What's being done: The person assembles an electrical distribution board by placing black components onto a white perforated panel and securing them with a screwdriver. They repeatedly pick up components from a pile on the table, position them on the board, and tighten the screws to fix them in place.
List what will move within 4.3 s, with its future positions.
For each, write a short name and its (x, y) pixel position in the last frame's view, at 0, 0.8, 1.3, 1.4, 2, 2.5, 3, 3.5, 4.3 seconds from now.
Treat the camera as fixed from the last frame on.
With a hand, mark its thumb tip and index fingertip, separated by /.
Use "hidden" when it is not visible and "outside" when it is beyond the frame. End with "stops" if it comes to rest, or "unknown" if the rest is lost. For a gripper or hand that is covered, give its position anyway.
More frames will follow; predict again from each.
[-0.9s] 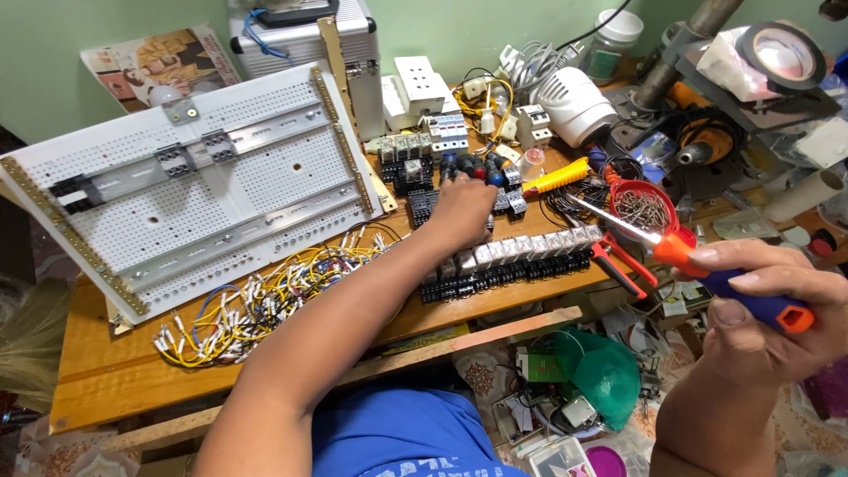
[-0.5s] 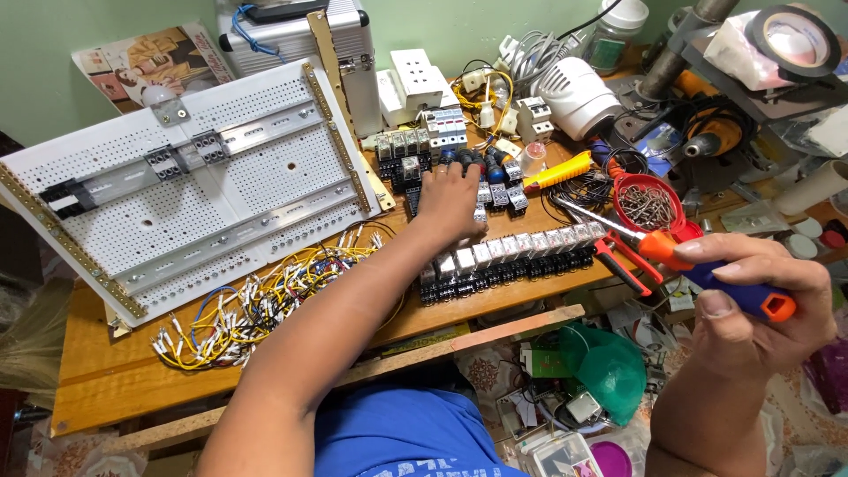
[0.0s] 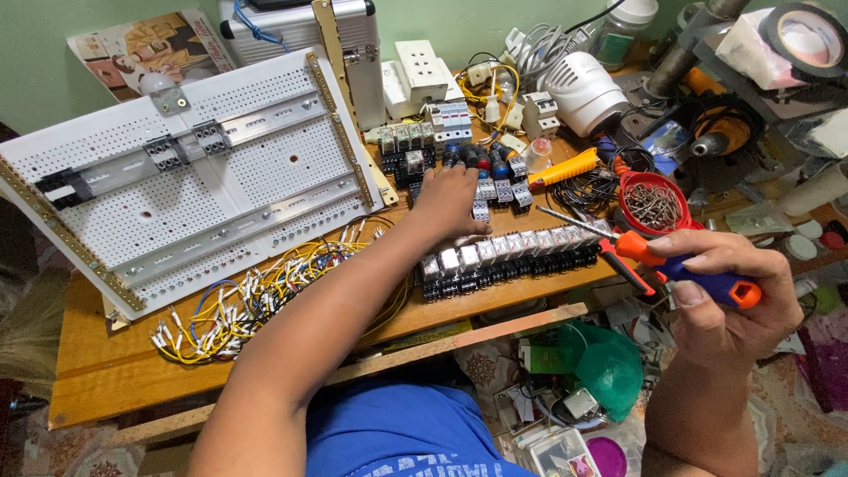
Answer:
orange and blue screwdriver: (639, 248) (512, 216) (197, 199) (187, 194) (192, 207) (193, 172) (198, 202) (213, 206) (213, 204)
left hand: (492, 236)/(475, 184) (374, 151)/(352, 101) (190, 167)/(176, 119) (193, 164)/(178, 123) (180, 161)/(173, 127) (182, 156)/(171, 125) (191, 159)/(171, 128) (179, 159)/(167, 126) (191, 163)/(161, 124)
right hand: (684, 276)/(703, 262) (545, 249)/(556, 226) (237, 227)/(213, 222) (224, 220)/(200, 213) (223, 243)/(196, 233) (174, 190)/(166, 170) (225, 234)/(215, 232) (243, 243)/(231, 243) (240, 243)/(235, 239)

